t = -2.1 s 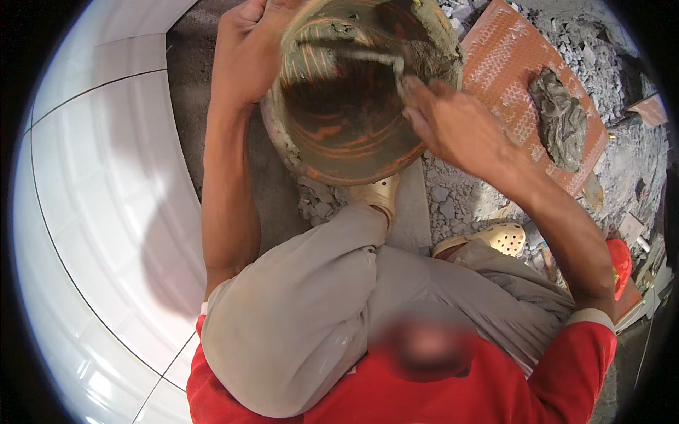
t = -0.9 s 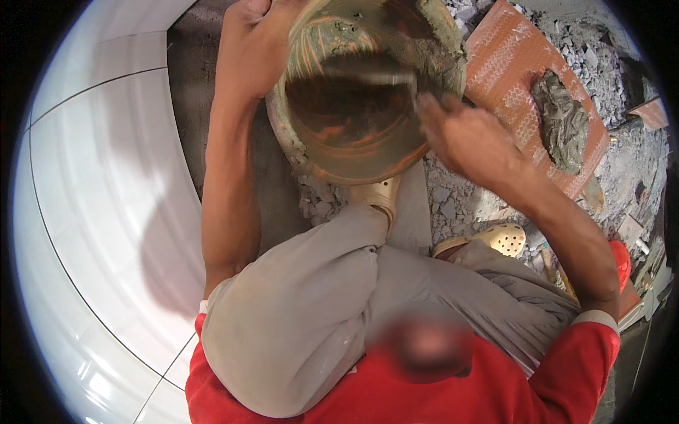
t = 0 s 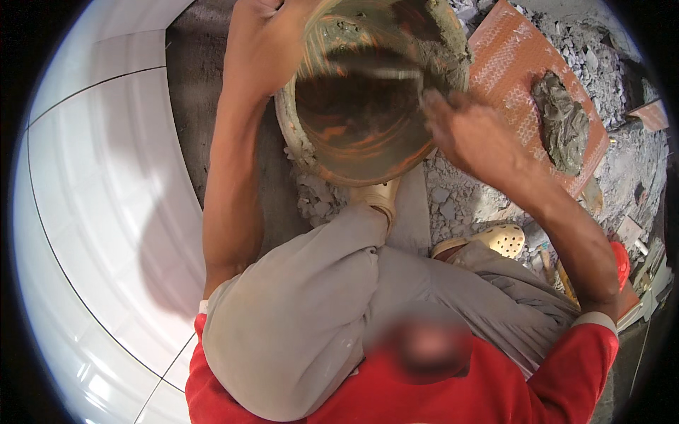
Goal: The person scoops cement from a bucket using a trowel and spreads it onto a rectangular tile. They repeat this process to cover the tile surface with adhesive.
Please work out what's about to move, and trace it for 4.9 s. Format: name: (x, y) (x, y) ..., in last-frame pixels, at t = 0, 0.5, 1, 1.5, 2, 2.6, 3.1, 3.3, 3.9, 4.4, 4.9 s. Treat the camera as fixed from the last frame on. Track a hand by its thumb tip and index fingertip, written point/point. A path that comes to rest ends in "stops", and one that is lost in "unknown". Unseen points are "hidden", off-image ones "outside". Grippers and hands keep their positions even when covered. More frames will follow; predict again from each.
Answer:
orange cement-coated bucket with yellow handle: (371, 83) (375, 83) (380, 81) (386, 81) (389, 80) (393, 81) (388, 82) (387, 83) (416, 94) (384, 73) (357, 82)
trowel with wooden handle: (384, 72) (387, 55) (396, 45) (397, 85) (405, 89) (401, 66) (404, 87) (410, 42) (417, 88) (359, 121) (611, 123)
left hand: outside outside outside outside outside outside/(353, 4) outside outside/(352, 3) (393, 7)/(390, 8) (235, 11)/(267, 9) (207, 45)/(243, 41)
right hand: (440, 128)/(435, 98) (446, 123)/(441, 98) (446, 116)/(443, 92) (447, 129)/(443, 102) (452, 132)/(449, 106) (452, 128)/(449, 105) (451, 141)/(448, 115) (453, 116)/(447, 97) (451, 150)/(452, 139) (441, 164)/(425, 161) (598, 216)/(615, 193)

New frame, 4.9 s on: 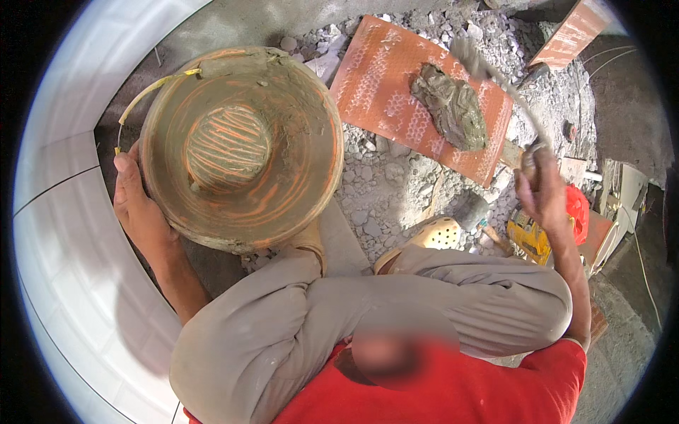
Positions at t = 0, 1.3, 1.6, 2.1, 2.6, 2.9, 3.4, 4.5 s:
trowel with wooden handle: (499, 83) (386, 171) (371, 134) (393, 174) (364, 125) (349, 192) (508, 42) (348, 101)
left hand: (122, 152)/(149, 138) (129, 162)/(150, 152) (127, 154)/(149, 143) (129, 147)/(148, 142) (177, 110)/(198, 109) (164, 104)/(182, 108) (151, 100)/(185, 99) (187, 59)/(205, 80)
right hand: (517, 174)/(527, 144) (431, 193)/(424, 180) (434, 193)/(426, 168) (445, 188)/(461, 196) (415, 134)/(436, 129) (396, 186)/(423, 180) (531, 134)/(527, 114) (408, 129)/(412, 114)

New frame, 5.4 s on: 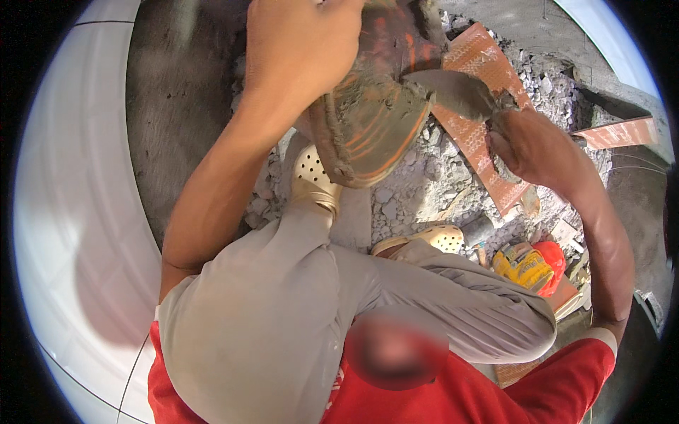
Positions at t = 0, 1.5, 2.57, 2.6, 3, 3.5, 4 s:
orange cement-coated bucket with yellow handle: (371, 90) (393, 71) (321, 67) (321, 66) (312, 69) (319, 69) (310, 71)
trowel with wooden handle: (456, 92) (428, 72) (373, 123) (373, 123) (417, 167) (379, 89) (440, 182)
left hand: outside outside outside/(222, 4) outside/(221, 7) (187, 11)/(207, 19) (196, 3)/(215, 14) (183, 19)/(206, 28)
right hand: (492, 137)/(507, 131) (478, 127)/(487, 125) (422, 178)/(426, 155) (414, 181)/(417, 159) (445, 206)/(442, 182) (432, 155)/(430, 183) (473, 210)/(481, 218)

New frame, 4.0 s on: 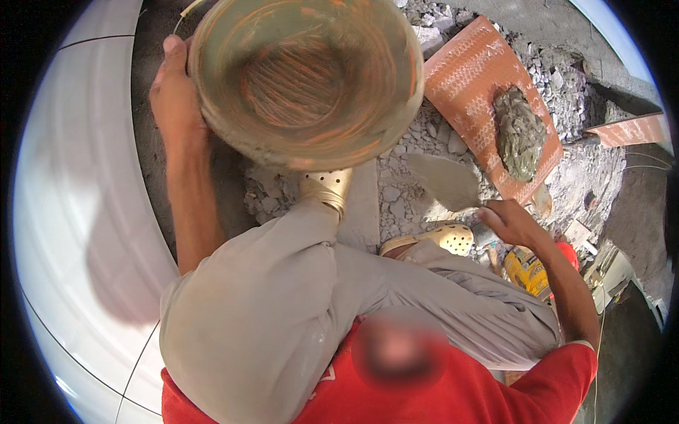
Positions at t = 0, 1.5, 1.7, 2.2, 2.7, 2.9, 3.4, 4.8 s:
orange cement-coated bucket with yellow handle: (306, 76) (354, 64) (443, 61) (647, 206) (614, 245) (603, 255) (596, 243) (596, 243)
trowel with wooden handle: (448, 181) (595, 192) (557, 171) (501, 213) (523, 179) (521, 196) (536, 186) (510, 115)
left hand: (178, 34)/(204, 39) outside unknown
right hand: (481, 211)/(490, 219) (557, 214)/(566, 211) (524, 223)/(532, 215) (501, 219)/(502, 208) (498, 210)/(497, 200) (504, 217)/(512, 202) (525, 235)/(515, 234) (525, 157)/(529, 160)

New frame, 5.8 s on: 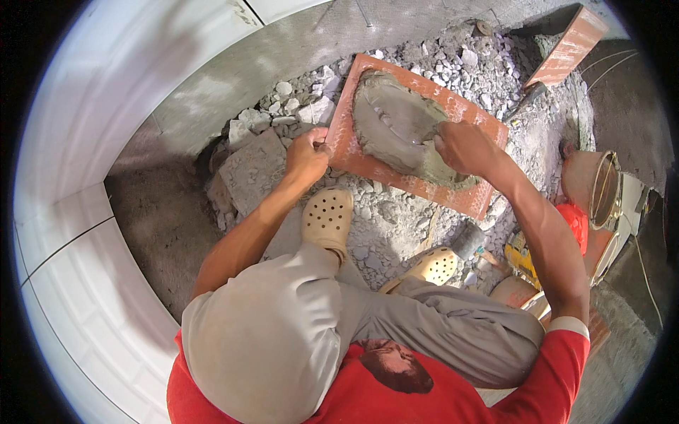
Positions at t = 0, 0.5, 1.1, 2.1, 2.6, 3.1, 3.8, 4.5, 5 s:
trowel with wooden handle: (405, 117) (417, 98) (445, 144) (427, 152) (442, 154) (464, 173) (480, 157) (486, 167) (486, 176)
left hand: (326, 147)/(327, 133) (328, 145)/(326, 134) (325, 149)/(327, 136) (324, 147)/(327, 137) (321, 146)/(320, 136) (322, 143)/(322, 136) (318, 144)/(316, 135) (316, 143)/(313, 133) (314, 143)/(310, 133)
right hand: (439, 140)/(448, 141) (457, 126)/(471, 128) (480, 166)/(486, 183) (458, 195)/(470, 189) (475, 194)/(481, 194) (491, 204)/(491, 218) (499, 185)/(505, 192) (508, 207)/(511, 203) (518, 209)/(515, 229)

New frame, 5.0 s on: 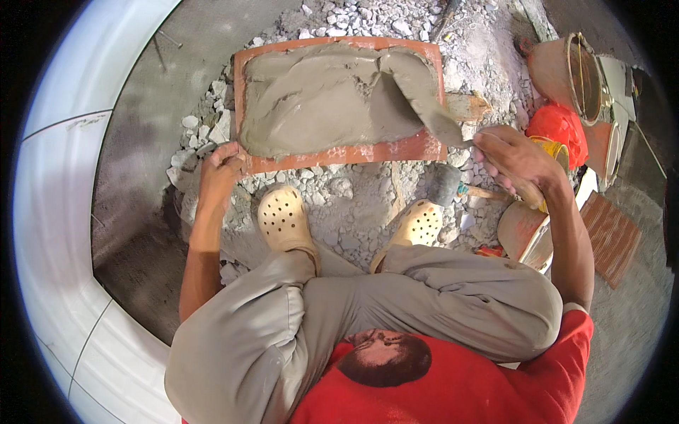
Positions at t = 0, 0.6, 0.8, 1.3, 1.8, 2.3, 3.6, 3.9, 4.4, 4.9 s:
trowel with wooden handle: (426, 109) (434, 133) (455, 113) (407, 119) (421, 89) (308, 128) (339, 76) (410, 101) (425, 120) (441, 124)
right hand: (479, 133)/(487, 157) (479, 144)/(491, 152) (500, 127)/(510, 128) (458, 124)/(472, 137) (480, 113)/(493, 114) (355, 129)/(373, 124) (378, 74)/(395, 76) (459, 128)/(470, 123) (472, 154)/(483, 152) (483, 160)/(492, 157)

